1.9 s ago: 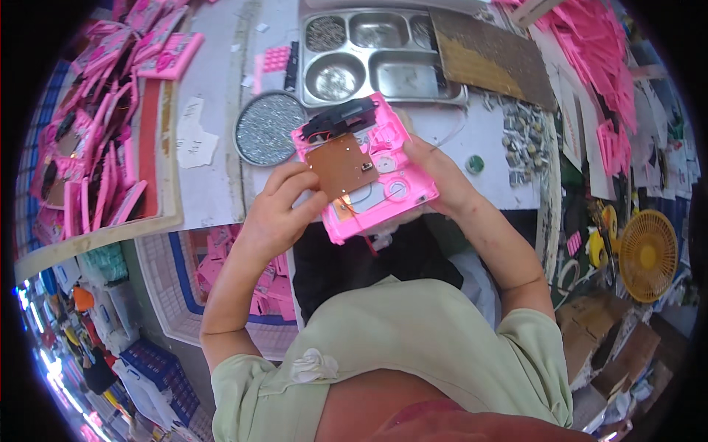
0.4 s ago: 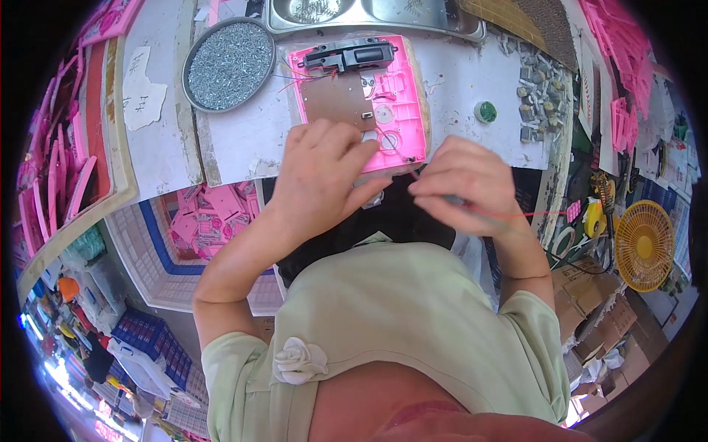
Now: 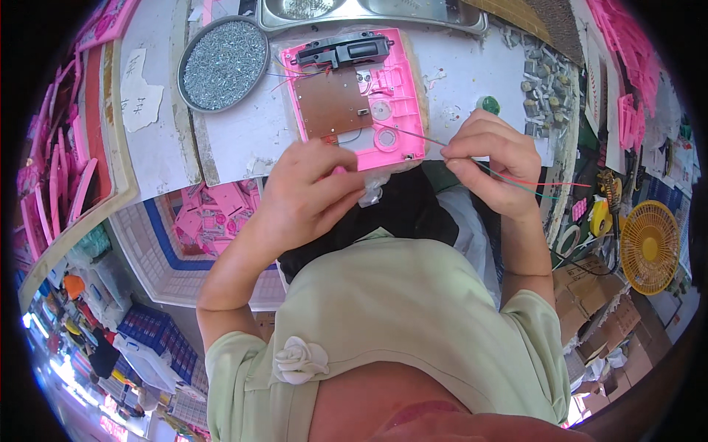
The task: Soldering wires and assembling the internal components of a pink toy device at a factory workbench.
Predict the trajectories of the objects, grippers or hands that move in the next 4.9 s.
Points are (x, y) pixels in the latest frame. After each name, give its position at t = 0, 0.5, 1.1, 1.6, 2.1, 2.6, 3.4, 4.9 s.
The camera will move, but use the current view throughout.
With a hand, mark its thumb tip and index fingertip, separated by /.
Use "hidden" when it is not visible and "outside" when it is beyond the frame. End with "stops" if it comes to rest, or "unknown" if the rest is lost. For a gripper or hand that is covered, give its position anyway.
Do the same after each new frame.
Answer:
red and green wire pair: (481, 166) (486, 152) (487, 153) (446, 170) (453, 168) (459, 173) (459, 192) (469, 210)
small metal switch with red leads: hidden (359, 190) (355, 188) (367, 189) (378, 191) hidden hidden (387, 140)
left hand: (355, 193)/(355, 184) (330, 208)/(334, 200) (344, 197)/(352, 189) (328, 214)/(343, 202) (353, 186)/(363, 173) (364, 180)/(367, 165) (373, 170)/(370, 165) (361, 148)/(359, 141)
right hand: (447, 162)/(448, 151) (458, 150)/(456, 140) (458, 150)/(458, 143) (419, 166)/(413, 148) (418, 167)/(413, 149) (422, 168)/(422, 150) (425, 159)/(419, 149) (412, 157)/(407, 146)

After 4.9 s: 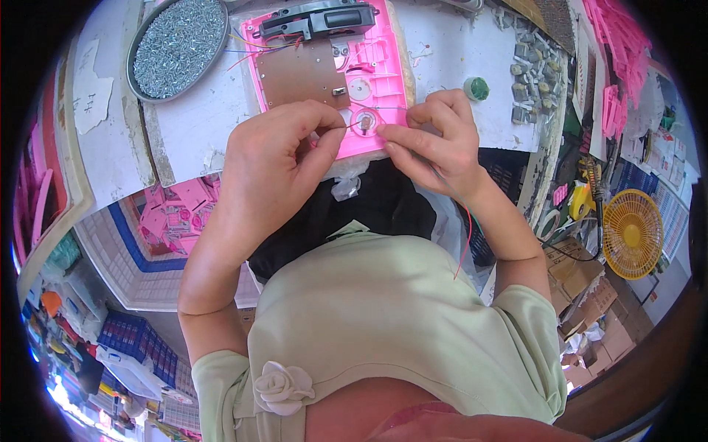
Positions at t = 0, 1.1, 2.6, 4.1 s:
red and green wire pair: (456, 201) (391, 146) (418, 145) (418, 145)
small metal switch with red leads: (365, 124) (346, 108) (311, 79) (310, 80)
left hand: (335, 134)/(332, 125) (306, 129)/(304, 119) (277, 115)/(272, 110) (296, 108)/(290, 103)
right hand: (391, 142)/(387, 130) (365, 117)/(364, 104) (576, 211)/(573, 199) (576, 199)/(576, 189)

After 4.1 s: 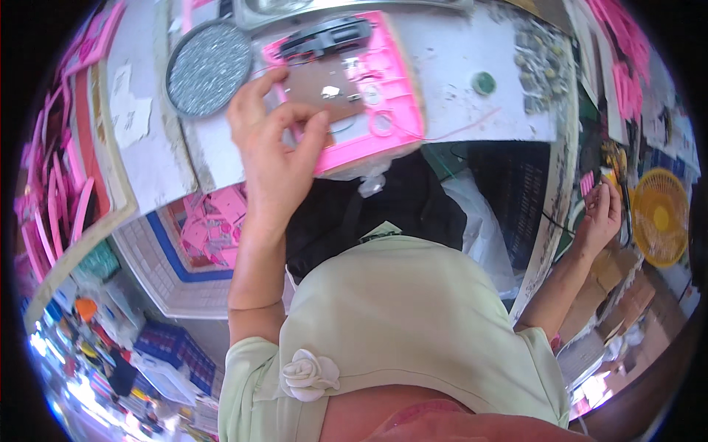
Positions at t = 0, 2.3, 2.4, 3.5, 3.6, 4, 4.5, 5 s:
black-handled soldering iron: (626, 201) (422, 129) stops
right hand: (600, 184)/(599, 173) (431, 150)/(431, 126) (432, 151)/(431, 127) (426, 149)/(425, 125) stops

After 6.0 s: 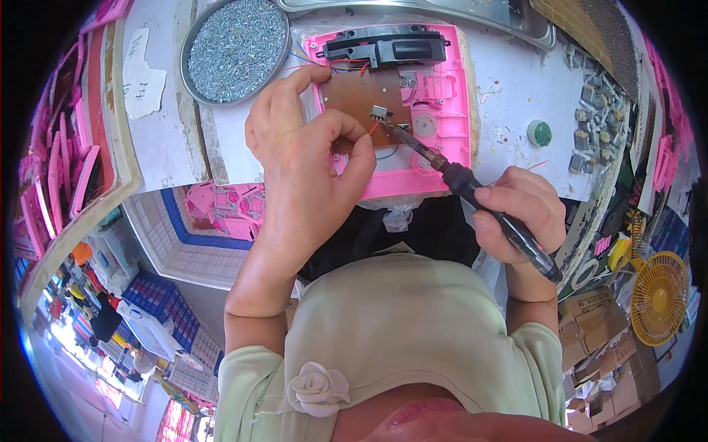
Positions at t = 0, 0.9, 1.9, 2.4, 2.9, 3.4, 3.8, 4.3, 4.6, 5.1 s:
black-handled soldering iron: (467, 186) (472, 185) (457, 177) (454, 176) (459, 178) (466, 178) (483, 177) (623, 225) (619, 334) (630, 274)
small metal switch with red leads: (379, 112) (378, 112) (379, 111) (379, 111) (379, 111) (379, 111) (379, 111) (384, 117) (387, 121) (399, 137)
right hand: (468, 205)/(481, 185) (469, 204)/(483, 183) (464, 196)/(474, 176) (461, 199)/(471, 177) (467, 200)/(477, 178) (473, 199)/(483, 178) (483, 199)/(499, 176) (621, 242)/(625, 229) (615, 336)/(618, 333) (631, 276)/(632, 265)

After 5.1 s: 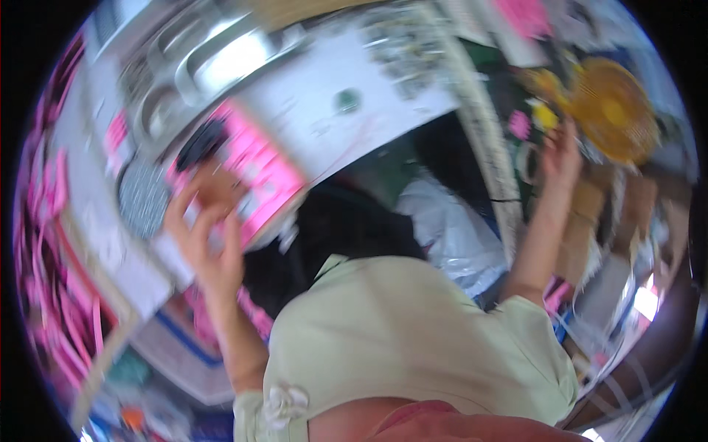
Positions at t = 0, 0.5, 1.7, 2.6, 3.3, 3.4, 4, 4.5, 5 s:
black-handled soldering iron: (562, 124) (549, 114) stops
red and green wire pair: hidden hidden (275, 183) (299, 161) (295, 165) stops
small metal switch with red leads: (244, 191) (253, 197) hidden hidden (290, 194) (290, 194) (290, 194) (295, 193) (302, 193)
left hand: (231, 213)/(224, 210) (244, 219)/(239, 215) (242, 208)/(236, 204) (247, 191)/(240, 182) (267, 222)/(262, 216) (275, 225)/(270, 219) (288, 224)/(283, 209) (263, 219)/(259, 210) (264, 222)/(254, 207)
right hand: (569, 125)/(563, 116) (303, 190)/(277, 182) (292, 201)/(272, 195) (317, 195)/(305, 192) (325, 188)/(301, 181) (330, 191)/(303, 183) (329, 176)/(296, 163) (315, 193)/(300, 182) (325, 175)/(305, 153)

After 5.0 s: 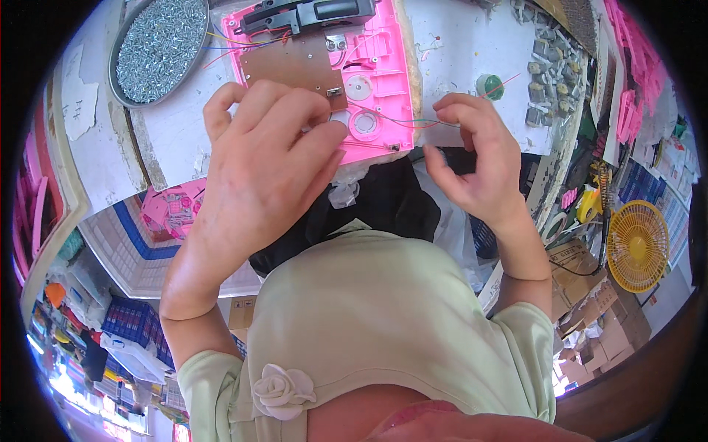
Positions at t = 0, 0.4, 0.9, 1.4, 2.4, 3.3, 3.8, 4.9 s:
red and green wire pair: (427, 123) (380, 237) (298, 193) (296, 160) (281, 181) hidden hidden hidden
left hand: (327, 156)/(334, 135) (355, 204)/(374, 183) (302, 202)/(298, 201) (289, 175)/(287, 162) (277, 178)/(311, 137) (283, 183)/(289, 169) (285, 173)/(334, 144) (289, 178)/(314, 150)
right hand: (428, 143)/(435, 111) (400, 188)/(391, 148) (310, 181)/(290, 164) (340, 182)/(330, 164) (407, 158)/(399, 144) outside (414, 152)/(411, 144) unknown

